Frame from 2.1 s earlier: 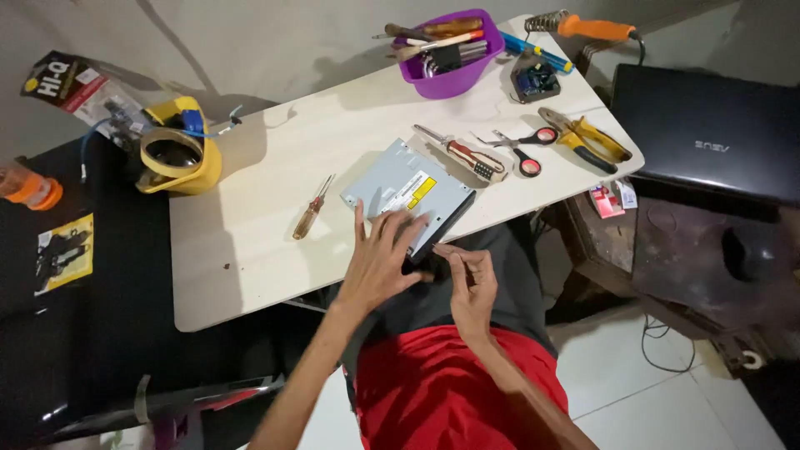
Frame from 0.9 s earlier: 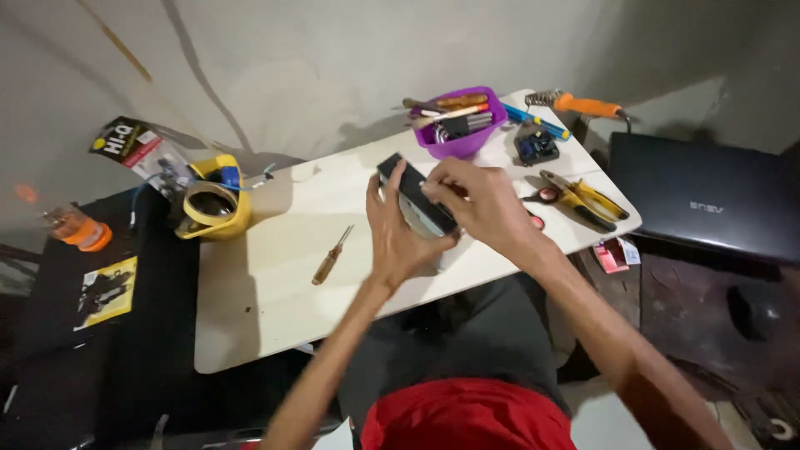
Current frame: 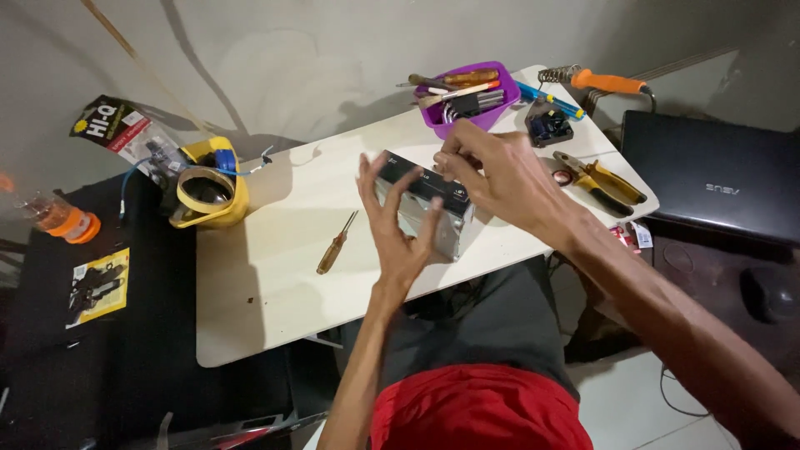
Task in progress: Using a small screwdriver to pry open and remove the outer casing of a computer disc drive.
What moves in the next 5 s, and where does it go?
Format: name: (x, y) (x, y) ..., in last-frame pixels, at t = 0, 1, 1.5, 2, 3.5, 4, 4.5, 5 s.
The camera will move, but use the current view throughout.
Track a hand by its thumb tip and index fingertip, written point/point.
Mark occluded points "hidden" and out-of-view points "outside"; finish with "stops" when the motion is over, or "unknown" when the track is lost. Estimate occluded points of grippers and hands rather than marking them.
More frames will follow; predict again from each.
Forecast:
thin bent wire pin: (438, 167) (444, 169) (444, 168) (454, 187) (443, 200) (441, 207) (442, 203) (444, 197)
left hand: (443, 198)/(423, 171) (398, 177)/(418, 171) (371, 172)/(372, 154) (383, 165)/(390, 153) (374, 183)/(375, 165) (372, 189)/(373, 171) (374, 184)/(375, 167) (377, 179)/(378, 162)
right hand: (446, 161)/(444, 164) (450, 160)/(450, 159) (443, 155)/(446, 149) (462, 170)/(462, 169) (453, 182)/(453, 175) (447, 194)/(448, 190) (454, 191)/(453, 186) (453, 182)/(453, 178)

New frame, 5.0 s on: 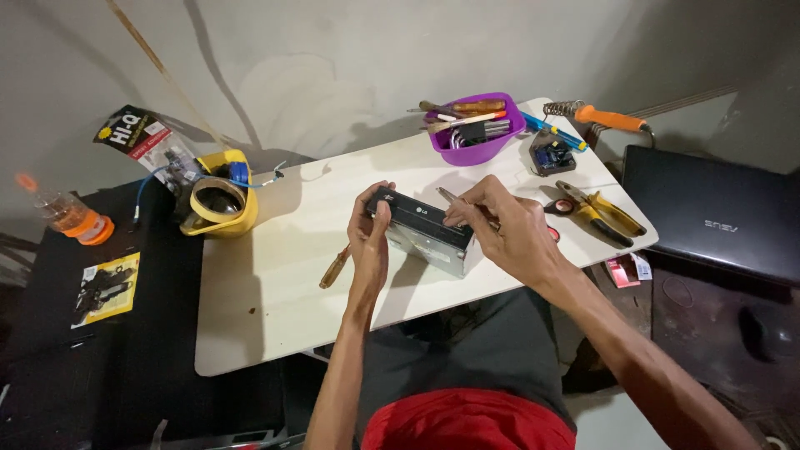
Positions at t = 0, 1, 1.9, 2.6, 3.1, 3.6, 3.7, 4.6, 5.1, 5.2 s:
thin bent wire pin: (448, 220) (446, 192) (448, 197) (444, 196) (441, 195) (441, 194) (441, 195) hidden hidden hidden
left hand: (383, 199)/(385, 183) (395, 187)/(390, 170) (450, 206)/(449, 207) (450, 207)/(448, 207) (449, 210)/(446, 209) (449, 206)/(446, 205) (449, 208)/(446, 208) (413, 191)/(421, 185) (417, 194)/(409, 183) (417, 188)/(409, 179)
right hand: (457, 207)/(457, 202) (454, 192)/(452, 193) (450, 191)/(452, 194) (449, 192)/(448, 197) (450, 198)/(448, 203) (449, 193)/(449, 194) (450, 196)/(449, 197) (489, 216)/(483, 200) (466, 216)/(476, 203) (464, 208)/(477, 200)

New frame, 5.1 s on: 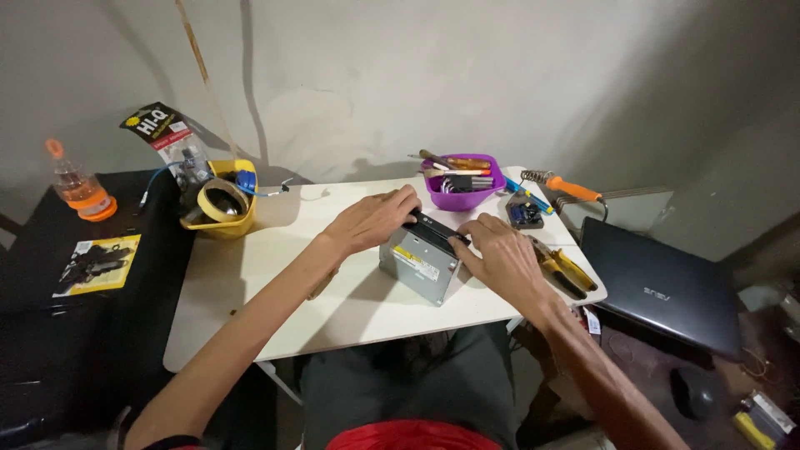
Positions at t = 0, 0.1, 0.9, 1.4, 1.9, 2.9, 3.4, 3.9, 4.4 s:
silver computer disc drive with black tray: (422, 256) (422, 255) (422, 237) (422, 233) (422, 233) (422, 233) (424, 229) (413, 238) (381, 274)
thin bent wire pin: hidden hidden hidden (503, 195) (493, 232) (485, 227) hidden hidden hidden
large screwdriver with stars-and-stripes handle: (470, 263) (470, 263) (470, 263) (470, 263) (470, 263) (468, 265) (475, 258) (483, 252) (492, 255)
left hand: (414, 220)/(408, 210) (414, 216)/(408, 207) (427, 161)/(417, 146) (389, 200)/(375, 162) (411, 429)/(408, 417) (430, 349)/(431, 348) (459, 259)/(375, 215) (430, 289)/(389, 191) (408, 310)/(383, 225)
right hand: (455, 244)/(464, 235) (454, 237)/(465, 233) (474, 176)/(483, 166) (527, 213)/(507, 202) (495, 233)/(497, 230) (469, 275)/(474, 259) (478, 272)/(483, 253) (481, 266)/(489, 252) (489, 264)/(499, 250)

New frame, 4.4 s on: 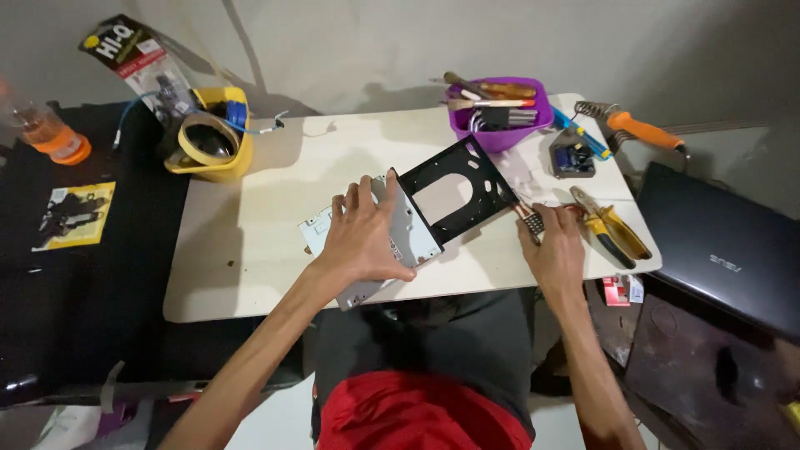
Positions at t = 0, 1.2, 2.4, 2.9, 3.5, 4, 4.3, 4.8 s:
silver computer disc drive with black tray: (390, 231) (397, 247) (371, 217) stops
small amber-handled screwdriver: (326, 233) (326, 233) (463, 156) (492, 225) (475, 229) (469, 228) stops
large screwdriver with stars-and-stripes handle: (525, 215) (514, 198) stops
left hand: (415, 280)/(391, 176) (428, 290)/(400, 202) (384, 253)/(376, 169) (309, 228)/(293, 198) (278, 222)/(282, 209) (273, 221)/(282, 208) (277, 220)/(285, 209) (287, 217)/(290, 208)
right hand: (520, 223)/(535, 206) (482, 201)/(492, 181) (461, 190)/(463, 164) (483, 247)/(486, 242) (468, 251)/(472, 236) (467, 250)/(472, 236) (467, 249)/(474, 237) (467, 249)/(472, 243)

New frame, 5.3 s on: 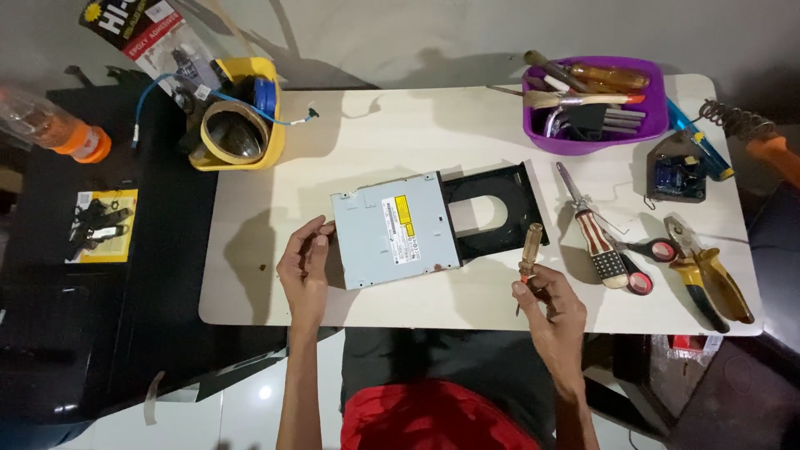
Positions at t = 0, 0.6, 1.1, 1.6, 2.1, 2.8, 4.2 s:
small amber-handled screwdriver: (528, 261) (526, 262) (525, 261) (522, 262) (521, 261) (517, 261) (483, 289)
left hand: (323, 237)/(322, 218) (320, 237)/(321, 219) (317, 235)/(320, 218) (316, 237)/(320, 218) (361, 230)/(347, 191) (365, 226)/(365, 224) (466, 300)/(476, 292)
right hand: (517, 286)/(524, 269) (516, 285)/(523, 269) (515, 285)/(523, 270) (513, 286)/(520, 269) (512, 286)/(519, 270) (509, 286)/(514, 269) (526, 286)/(510, 279)

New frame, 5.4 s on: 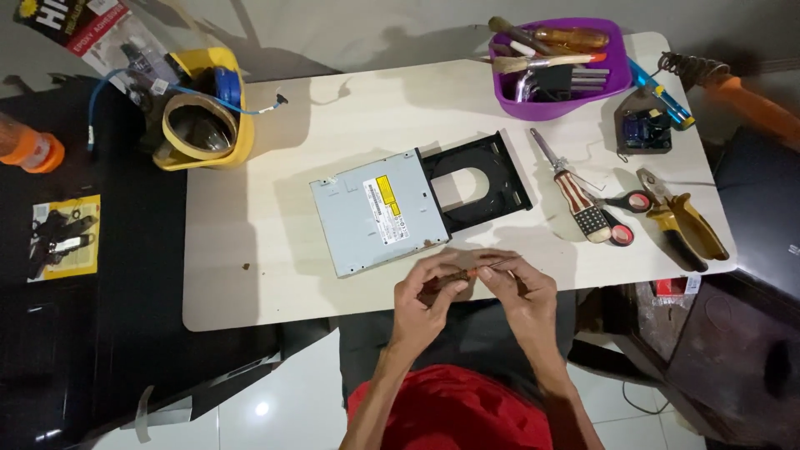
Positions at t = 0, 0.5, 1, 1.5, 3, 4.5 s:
small amber-handled screwdriver: (460, 275) (490, 260) (448, 196) (438, 191) hidden (446, 202)
left hand: (463, 278)/(459, 255) (471, 282)/(454, 250) (435, 266)/(408, 153) (435, 256)/(420, 159) (427, 251)/(416, 171) (424, 252)/(425, 165)
right hand: (481, 269)/(479, 270) (498, 243)/(476, 247) (459, 204)/(444, 197) (459, 194)/(451, 204) (403, 188)/(403, 197) (459, 202)/(446, 202)

